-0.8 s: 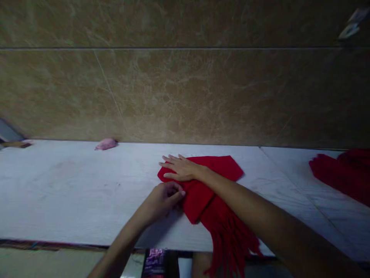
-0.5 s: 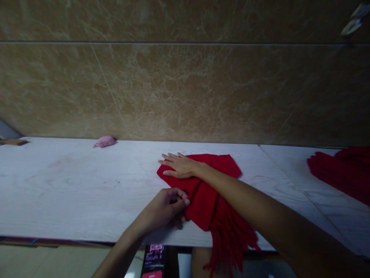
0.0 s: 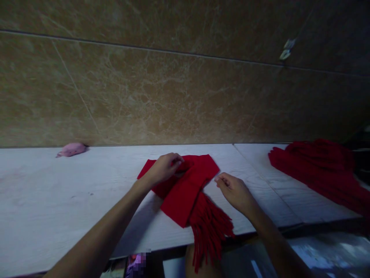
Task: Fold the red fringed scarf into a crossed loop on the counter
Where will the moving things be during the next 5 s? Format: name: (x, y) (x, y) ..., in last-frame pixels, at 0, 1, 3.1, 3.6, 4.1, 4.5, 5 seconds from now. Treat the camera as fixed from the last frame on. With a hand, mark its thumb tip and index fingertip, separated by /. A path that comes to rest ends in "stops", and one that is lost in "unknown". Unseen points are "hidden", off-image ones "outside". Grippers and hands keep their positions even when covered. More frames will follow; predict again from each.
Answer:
left hand: (178, 163)/(182, 164) (184, 164)/(188, 161) (165, 200)/(165, 190) (165, 201)/(165, 191) (164, 202)/(166, 193) (162, 200)/(165, 192) (152, 184)/(154, 182)
right hand: (216, 176)/(215, 183) (210, 150)/(211, 155) (196, 247)/(202, 227) (232, 227)/(229, 218) (187, 212)/(184, 207) (190, 220)/(189, 224) (226, 207)/(241, 218)

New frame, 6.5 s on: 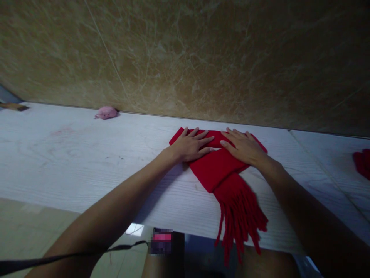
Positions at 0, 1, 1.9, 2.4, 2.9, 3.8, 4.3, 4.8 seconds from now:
red fringed scarf: (219, 168) (221, 168) (217, 170) (218, 170) (215, 168) (211, 164) (213, 167) (209, 168)
left hand: (212, 150)/(213, 139) (191, 130)/(188, 134) (201, 133)/(192, 143) (203, 131)/(187, 142) (195, 126)/(189, 133) (183, 129)/(179, 128) (240, 188)/(249, 174) (183, 124)/(174, 133)
right hand: (222, 142)/(220, 132) (249, 132)/(247, 134) (235, 134)/(241, 144) (234, 133)/(250, 148) (241, 130)/(242, 138) (251, 135)/(252, 140) (216, 143)/(208, 133) (225, 128)/(224, 123)

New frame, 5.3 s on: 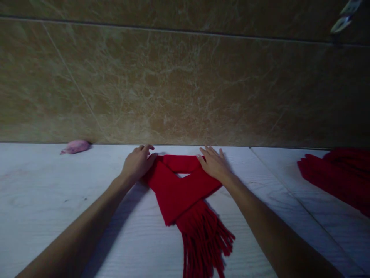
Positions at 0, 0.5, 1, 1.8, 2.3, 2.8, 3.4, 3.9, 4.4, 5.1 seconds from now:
red fringed scarf: (185, 193) (185, 191) (186, 194) (185, 196) (187, 194) (186, 201) (185, 199) (182, 203) (181, 206) (185, 207)
left hand: (156, 153)/(154, 152) (168, 168)/(171, 157) (181, 176)/(186, 168) (170, 169)/(172, 171) (154, 200)/(161, 193) (159, 212)/(152, 221) (172, 168)/(175, 170) (188, 172)/(192, 164) (156, 216)/(152, 220) (175, 205)/(185, 193)
right hand: (197, 156)/(199, 149) (193, 164)/(193, 154) (188, 170)/(188, 157) (187, 165)/(181, 161) (130, 175)/(124, 166) unknown

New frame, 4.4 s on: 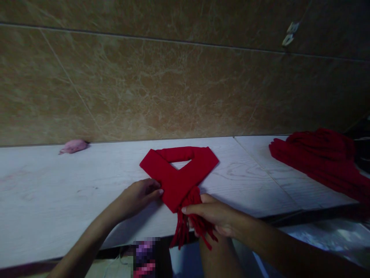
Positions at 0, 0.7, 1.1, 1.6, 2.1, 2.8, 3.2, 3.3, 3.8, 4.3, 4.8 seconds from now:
red fringed scarf: (182, 182) (185, 182) (183, 182) (182, 178) (184, 178) (185, 178) (185, 179) (186, 179) (185, 178) (190, 157) (225, 127)
left hand: (163, 190)/(159, 197) (177, 180)/(184, 173) (178, 170)/(180, 161) (159, 145)/(153, 155) (168, 156)/(169, 148) (161, 149)/(163, 142) (156, 146)/(153, 146) (154, 146)/(149, 153) (156, 141)/(153, 151) (137, 115)/(133, 123) unknown
right hand: (181, 211)/(182, 214) (208, 167)/(208, 171) (200, 154)/(199, 147) (206, 144)/(208, 150) (195, 150)/(194, 144) (194, 152)/(191, 145) (203, 141)/(202, 140) (206, 140)/(208, 146) (207, 137)/(210, 149) (242, 108)/(237, 125) unknown

